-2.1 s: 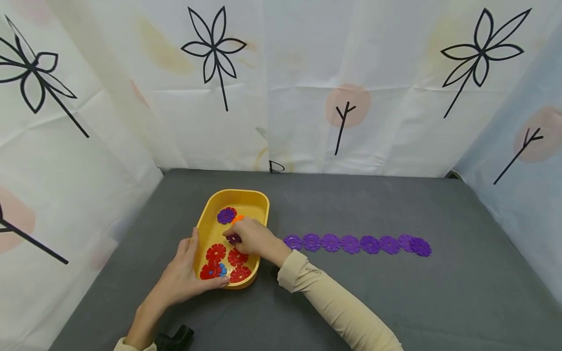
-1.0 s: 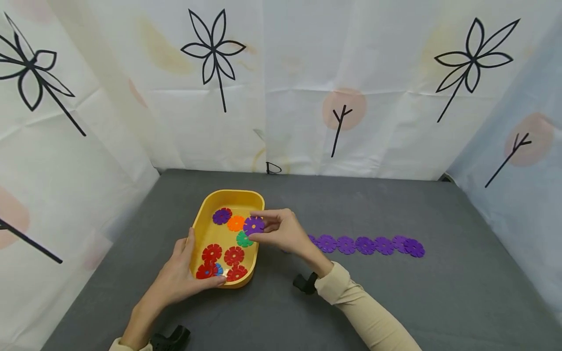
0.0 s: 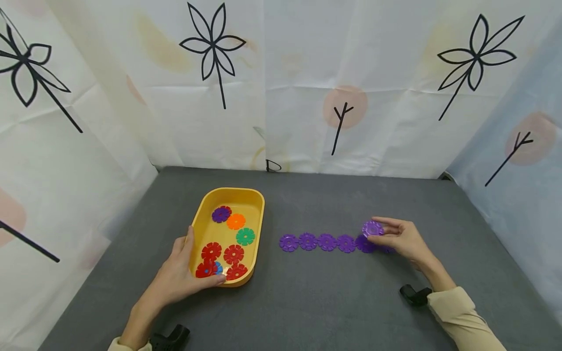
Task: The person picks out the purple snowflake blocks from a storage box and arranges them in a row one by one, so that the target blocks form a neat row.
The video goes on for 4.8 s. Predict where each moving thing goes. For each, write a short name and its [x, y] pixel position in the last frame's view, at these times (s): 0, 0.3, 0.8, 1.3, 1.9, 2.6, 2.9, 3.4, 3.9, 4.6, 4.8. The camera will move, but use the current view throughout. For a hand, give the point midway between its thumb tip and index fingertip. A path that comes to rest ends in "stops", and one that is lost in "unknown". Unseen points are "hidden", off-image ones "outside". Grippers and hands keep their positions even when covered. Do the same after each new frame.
purple snowflake block: [372, 230] [391, 232] [403, 232] [431, 242] [436, 245] [439, 242] stops
right hand: [370, 229] [387, 232] [401, 231] [433, 241] [438, 244] [441, 241] [442, 241] [440, 241] [439, 240] [402, 216] [371, 207]

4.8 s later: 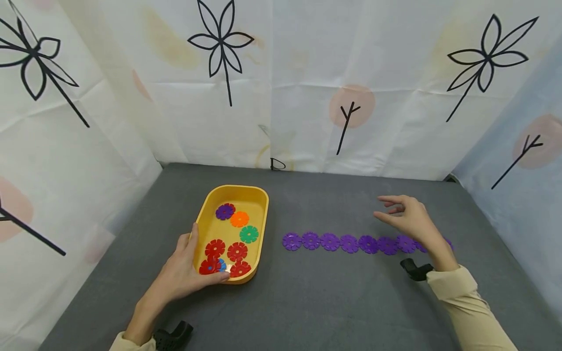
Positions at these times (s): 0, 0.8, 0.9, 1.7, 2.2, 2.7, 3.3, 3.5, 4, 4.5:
purple snowflake block: [225, 213] [225, 213] [225, 213] [223, 218] [229, 230] [229, 230] [229, 231] [228, 233] [230, 226] [231, 225]
right hand: [376, 208] [237, 222] [228, 224] [220, 228] [221, 232] [225, 233] [224, 232] [225, 235] [224, 228] [225, 227]

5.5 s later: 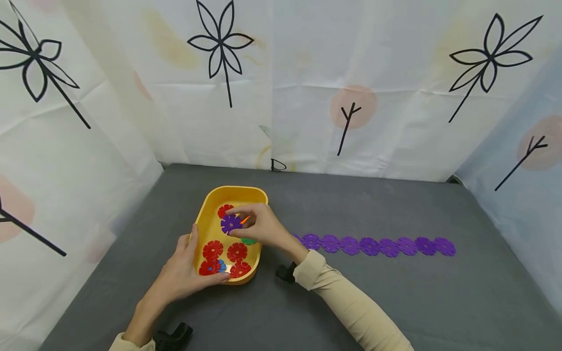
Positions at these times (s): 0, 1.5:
purple snowflake block: [231, 224] [402, 232]
right hand: [225, 225] [399, 232]

